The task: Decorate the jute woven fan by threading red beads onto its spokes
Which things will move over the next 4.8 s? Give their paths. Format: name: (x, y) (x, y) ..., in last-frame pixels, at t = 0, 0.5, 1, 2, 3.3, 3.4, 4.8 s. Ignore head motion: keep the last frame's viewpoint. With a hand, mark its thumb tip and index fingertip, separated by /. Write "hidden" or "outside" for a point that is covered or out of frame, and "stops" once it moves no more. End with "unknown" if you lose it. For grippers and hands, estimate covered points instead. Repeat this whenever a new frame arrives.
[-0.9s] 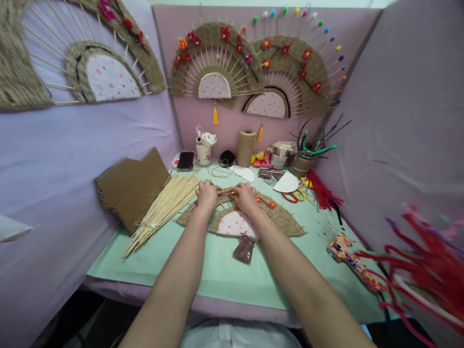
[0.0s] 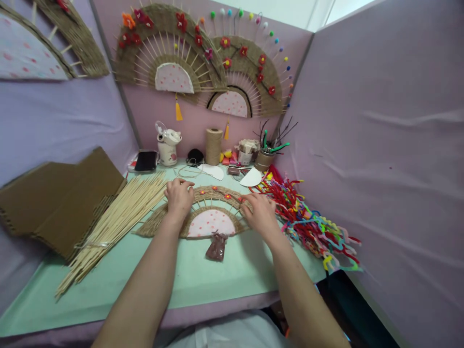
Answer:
bundle of colorful pipe cleaners: (304, 222) (303, 213) (318, 160) (280, 167) stops
left hand: (190, 187)/(193, 186) (190, 187)/(193, 186) (190, 187)/(194, 185) (172, 190)/(179, 177) (159, 178)/(162, 177) (151, 176)/(155, 179) (157, 181)/(157, 182)
right hand: (243, 204)/(240, 199) (285, 209)/(297, 195) (310, 157)/(332, 143) (226, 178)/(221, 168) (240, 180)/(235, 175) (246, 178)/(242, 172) (225, 192)/(219, 189)

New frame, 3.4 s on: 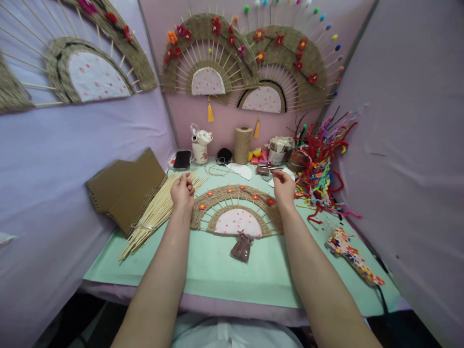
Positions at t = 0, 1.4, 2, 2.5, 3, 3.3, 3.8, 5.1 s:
left hand: (186, 172)/(189, 175) (191, 177)/(191, 177) (197, 177)/(199, 177) (198, 178)/(200, 178) (199, 177)/(201, 178) (200, 178)/(202, 178) (200, 177)/(202, 178) (231, 193)/(234, 194)
right hand: (276, 178)/(272, 172) (253, 191)/(246, 188) (258, 189)/(250, 189) (251, 192)/(244, 190) (249, 192)/(241, 189) (250, 190)/(243, 188) (252, 191)/(248, 189) (286, 178)/(278, 167)

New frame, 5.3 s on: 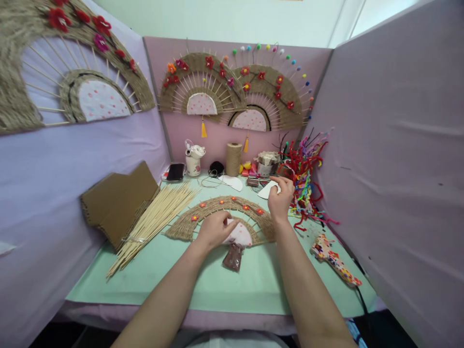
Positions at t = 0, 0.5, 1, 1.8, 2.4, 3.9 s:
small plastic bag of brown clay: (233, 258) (235, 258) (222, 216) stops
left hand: (237, 221)/(233, 222) (240, 266)/(236, 244) (228, 222)/(225, 206) (224, 221)/(224, 204) (225, 222)/(224, 212) (224, 214)/(222, 214)
right hand: (277, 188)/(270, 179) (259, 198)/(252, 194) (232, 208)/(228, 207) (234, 207)/(233, 210) (230, 216)/(225, 217) (229, 213)/(230, 217)

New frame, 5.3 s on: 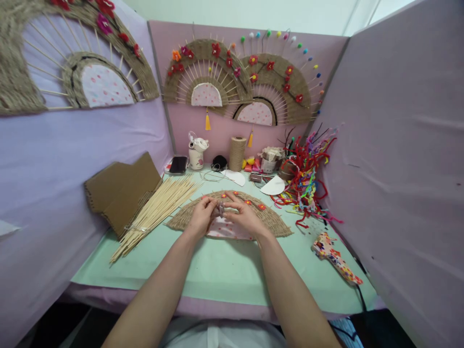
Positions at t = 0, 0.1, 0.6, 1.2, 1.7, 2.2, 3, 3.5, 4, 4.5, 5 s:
small plastic bag of brown clay: (218, 210) (218, 210) (217, 210) (218, 208) (217, 209) (216, 207) (216, 206) (228, 223) stops
small rolled piece of brown clay: hidden hidden hidden hidden hidden hidden (233, 198) (240, 196) (225, 203) (225, 199) (221, 200)
left hand: (221, 199)/(216, 205) (221, 199)/(216, 206) (218, 197)/(215, 205) (218, 197)/(216, 203) (218, 198)/(216, 204) (224, 204)/(218, 203) (215, 195)/(212, 199) (232, 221)/(233, 221) (226, 204)/(228, 205) (222, 203)/(221, 197) (216, 197)/(218, 198)
right hand: (223, 215)/(219, 208) (222, 216)/(219, 212) (220, 215)/(217, 213) (222, 212)/(222, 214) (220, 210)/(219, 206) (221, 208)/(219, 205) (234, 197)/(235, 196) (241, 193)/(243, 193) (221, 209)/(219, 206) (230, 201)/(229, 192) (229, 203)/(223, 201)

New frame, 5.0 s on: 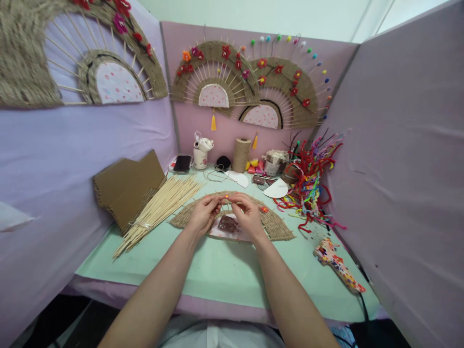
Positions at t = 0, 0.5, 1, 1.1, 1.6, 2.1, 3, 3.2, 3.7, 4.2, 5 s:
small rolled piece of brown clay: (225, 200) (225, 199) (224, 198) (221, 197) hidden hidden hidden hidden hidden hidden (198, 197)
left hand: (220, 197)/(222, 198) (225, 201)/(224, 194) (225, 199)/(222, 195) (221, 196)/(221, 195) (197, 186)/(194, 186) (220, 197)/(216, 190) (175, 188)/(190, 174) (198, 194)/(217, 182) (181, 189)/(204, 176) (197, 194)/(219, 182) (178, 190)/(202, 176)
right hand: (234, 203)/(227, 201) (235, 205)/(228, 201) (234, 204)/(227, 200) (236, 203)/(229, 199) (261, 195)/(259, 190) (208, 202)/(218, 185) (183, 234)/(199, 195) (207, 211)/(219, 186) (185, 230)/(202, 194) (200, 214)/(221, 186) (182, 238)/(202, 195)

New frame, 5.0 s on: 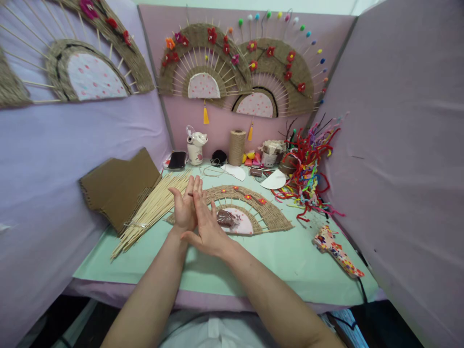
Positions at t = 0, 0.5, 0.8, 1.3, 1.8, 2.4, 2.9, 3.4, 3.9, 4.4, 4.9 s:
small rolled piece of brown clay: (191, 194) (194, 194) (188, 194) (198, 197) (193, 196) (190, 198) (189, 201) (193, 199) (194, 201) stops
left hand: (169, 188)/(194, 172) (175, 187)/(194, 173) (173, 186)/(192, 174) (185, 186)/(206, 181) (173, 186)/(196, 179) (179, 183)/(201, 177) (174, 185)/(199, 178) (178, 185)/(204, 179) (172, 185)/(201, 181) stops
right hand: (175, 236)/(195, 191) (178, 231)/(196, 189) (173, 237)/(190, 193) (192, 213)/(210, 183) (187, 222)/(197, 191) (191, 217)/(198, 193) (184, 224)/(193, 195) (183, 225)/(196, 190) stops

